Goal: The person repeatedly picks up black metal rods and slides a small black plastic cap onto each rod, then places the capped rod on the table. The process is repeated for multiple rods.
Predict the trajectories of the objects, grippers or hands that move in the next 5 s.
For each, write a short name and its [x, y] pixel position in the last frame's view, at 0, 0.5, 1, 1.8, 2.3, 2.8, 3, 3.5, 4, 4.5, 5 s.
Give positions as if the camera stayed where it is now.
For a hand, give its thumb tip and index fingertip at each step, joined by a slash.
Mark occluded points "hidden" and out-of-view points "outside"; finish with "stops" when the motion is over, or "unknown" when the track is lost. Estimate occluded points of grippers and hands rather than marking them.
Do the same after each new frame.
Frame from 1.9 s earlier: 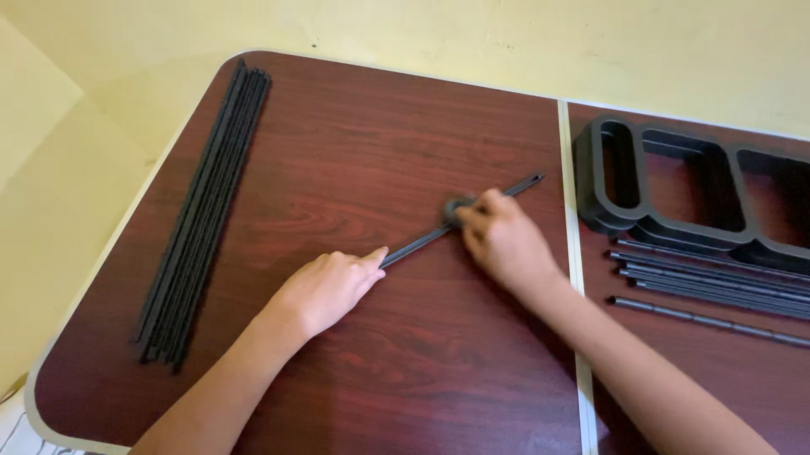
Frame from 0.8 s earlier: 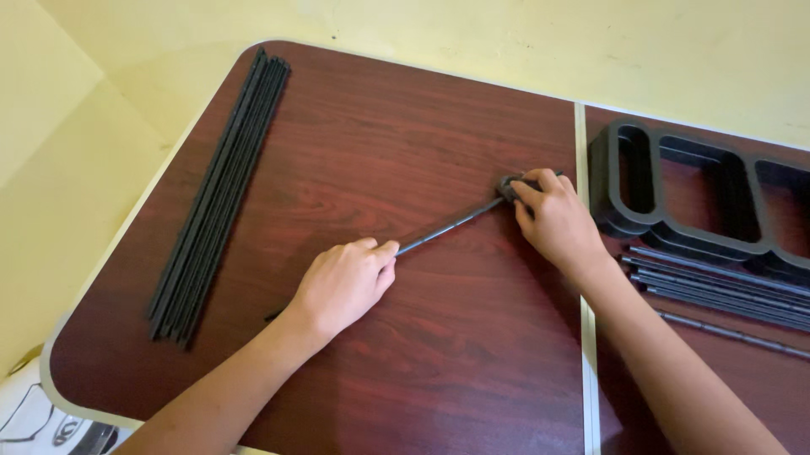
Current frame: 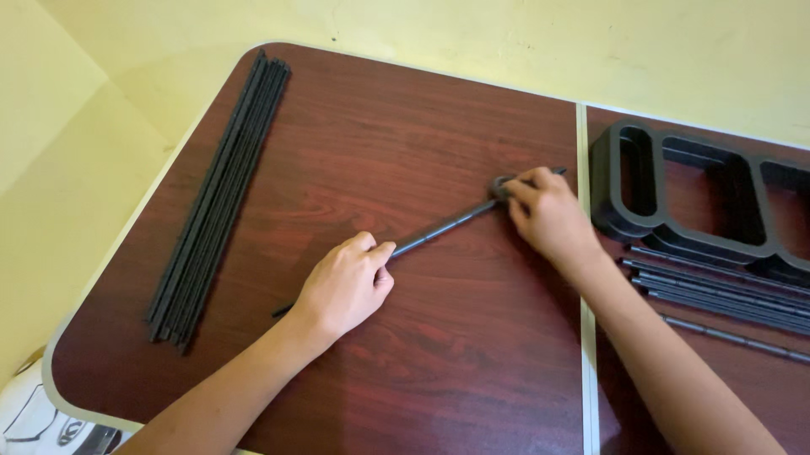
black and yellow hand tool with gray pad: [511, 195] [443, 228] [535, 191] [531, 183] [464, 219] [506, 201] [452, 215] [456, 212] [439, 224] [414, 235] [414, 236]
left hand: [381, 268]/[389, 247] [380, 268]/[396, 241] [381, 266]/[385, 254] [381, 256]/[388, 243] [383, 258]/[388, 250] [388, 260]/[390, 242] [388, 258]/[384, 244] stops
right hand: [512, 201]/[506, 186] [444, 240]/[437, 221] [538, 194]/[535, 181] [534, 184]/[528, 176] [461, 234]/[453, 213] [503, 216]/[496, 193] [446, 231]/[440, 208] [452, 227]/[445, 203] [438, 237]/[428, 216] [422, 260]/[406, 230] [418, 263]/[403, 230]

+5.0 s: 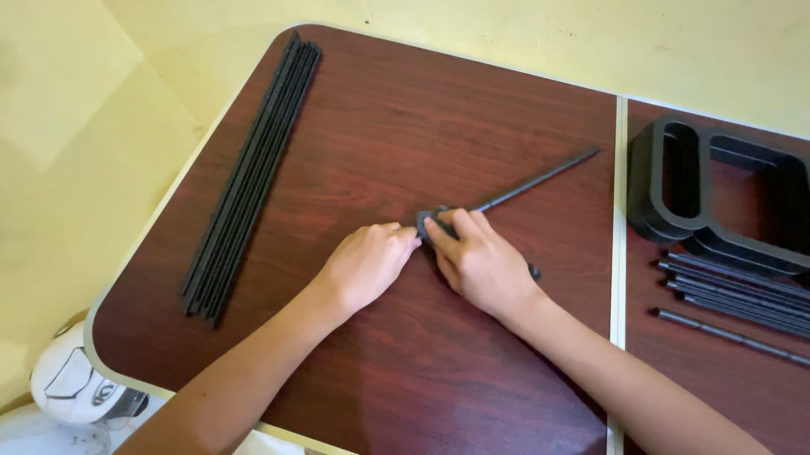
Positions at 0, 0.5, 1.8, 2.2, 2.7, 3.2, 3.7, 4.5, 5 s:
black metal rod: [456, 221] [444, 223] [623, 193] [678, 169] [711, 152] [679, 168] [650, 178] [643, 182] [662, 180]
black and yellow hand tool with gray pad: [439, 226] [469, 210] [636, 189] [731, 156] [728, 177] [739, 155] [702, 165] [629, 183] [629, 186]
left hand: [415, 244]/[402, 248] [413, 245]/[402, 245] [566, 213]/[564, 202] [612, 199]/[613, 180] [599, 193]/[599, 171] [587, 201]/[595, 180] [584, 204]/[586, 188] [583, 194]/[573, 196] [586, 199]/[586, 194]
right hand: [441, 254]/[428, 220] [466, 220]/[459, 199] [611, 217]/[618, 175] [701, 175]/[711, 134] [691, 181]/[688, 156] [711, 177]/[729, 139] [670, 181]/[681, 147] [606, 213]/[612, 169] [602, 214]/[611, 174]

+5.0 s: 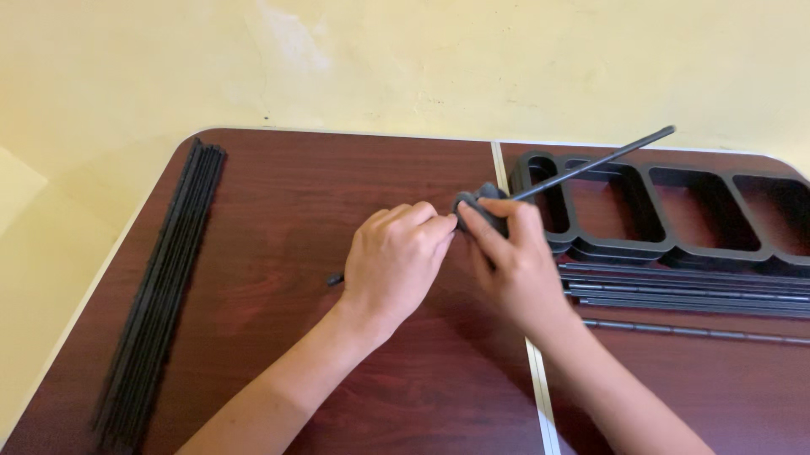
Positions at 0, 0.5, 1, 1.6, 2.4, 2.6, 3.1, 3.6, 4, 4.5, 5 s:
black metal rod: [499, 205] [551, 181] [539, 182] [530, 188] [493, 207] [489, 215] [527, 192] [533, 187] [539, 167] [529, 187] [544, 168]
black and yellow hand tool with gray pad: [482, 214] [496, 216] [510, 202] [490, 212] [554, 180] [579, 174] [524, 198] [581, 190] [500, 199] [499, 216] [512, 199]
left hand: [449, 232]/[449, 227] [464, 235]/[458, 227] [469, 237]/[459, 240] [465, 235]/[457, 235] [453, 241]/[450, 222] [452, 246]/[448, 231] [452, 246]/[445, 218] [441, 242]/[427, 248] [450, 230]/[447, 212] [463, 236]/[454, 219] [456, 228]/[452, 232]
right hand: [473, 240]/[463, 208] [487, 239]/[473, 211] [507, 229]/[487, 204] [481, 241]/[463, 212] [540, 195]/[529, 167] [563, 185]/[559, 157] [515, 207]/[500, 189] [571, 182]/[589, 146] [497, 220]/[489, 185] [496, 222]/[490, 187] [502, 208]/[501, 177]

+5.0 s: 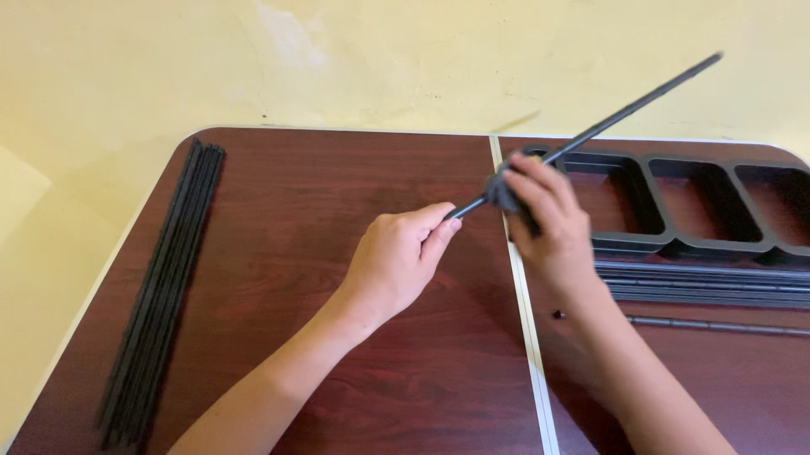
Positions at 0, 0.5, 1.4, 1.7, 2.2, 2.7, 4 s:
black metal rod: [549, 159] [545, 165] [523, 191] [533, 182] [525, 184] [555, 174] [537, 173]
black and yellow hand tool with gray pad: [516, 192] [516, 190] [502, 206] [504, 200] [526, 188] [537, 189] [486, 207]
left hand: [458, 221]/[454, 225] [460, 223]/[456, 225] [461, 225]/[454, 230] [459, 225]/[451, 235] [458, 228]/[457, 238] [453, 226]/[463, 253] [460, 222]/[441, 261]
right hand: [506, 201]/[505, 168] [508, 201]/[506, 174] [487, 222]/[482, 193] [494, 225]/[481, 189] [513, 205]/[500, 179] [524, 199]/[527, 167] [485, 226]/[469, 207]

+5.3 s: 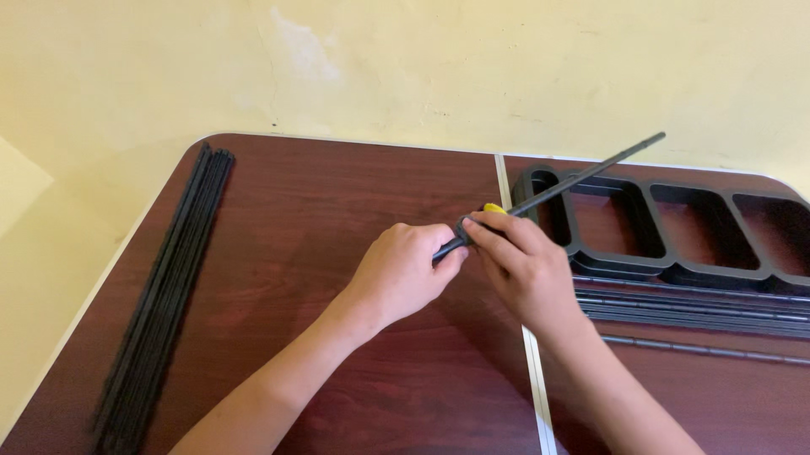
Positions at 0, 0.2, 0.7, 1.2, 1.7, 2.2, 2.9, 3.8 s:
black metal rod: [521, 207] [539, 191] [543, 184] [593, 151] [537, 187] [551, 176] [573, 170] [526, 207]
black and yellow hand tool with gray pad: [485, 227] [523, 200] [490, 218] [547, 185] [520, 200] [520, 203] [506, 216] [511, 222]
left hand: [466, 250]/[450, 256] [447, 246]/[444, 265] [444, 239]/[452, 257] [472, 249]/[471, 258] [472, 249]/[450, 255] [470, 242]/[464, 258] [467, 239]/[468, 266] [471, 262]/[448, 271]
right hand: [481, 247]/[471, 224] [518, 215]/[510, 190] [491, 237]/[476, 213] [544, 197]/[535, 175] [514, 216]/[503, 190] [511, 215]/[504, 194] [508, 232]/[494, 213] [510, 232]/[499, 210]

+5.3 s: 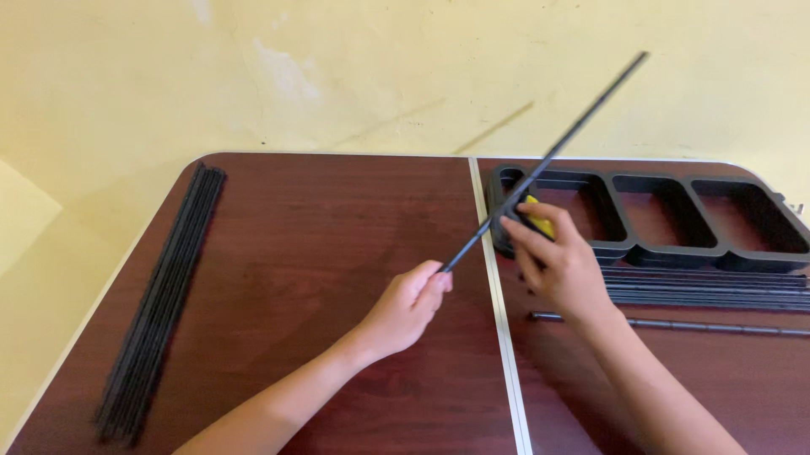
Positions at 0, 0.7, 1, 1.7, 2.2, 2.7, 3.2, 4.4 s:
black metal rod: [520, 190] [349, 162] [301, 233] [229, 276] [213, 279] [214, 279] [210, 274] [202, 279]
black and yellow hand tool with gray pad: [526, 220] [473, 286] [447, 304] [409, 276] [407, 270] [414, 269] [424, 268] [409, 261]
left hand: [444, 277]/[445, 292] [392, 299]/[389, 287] [365, 269]/[381, 251] [324, 269]/[334, 265] [322, 273]/[330, 269] [319, 273]/[326, 270] [316, 270]/[322, 266] [310, 267]/[314, 272]
right hand: [516, 246]/[503, 221] [454, 294]/[452, 284] [438, 321]/[432, 311] [414, 283]/[404, 265] [411, 281]/[404, 267] [418, 279]/[412, 268] [431, 276]/[423, 268] [416, 276]/[410, 264]

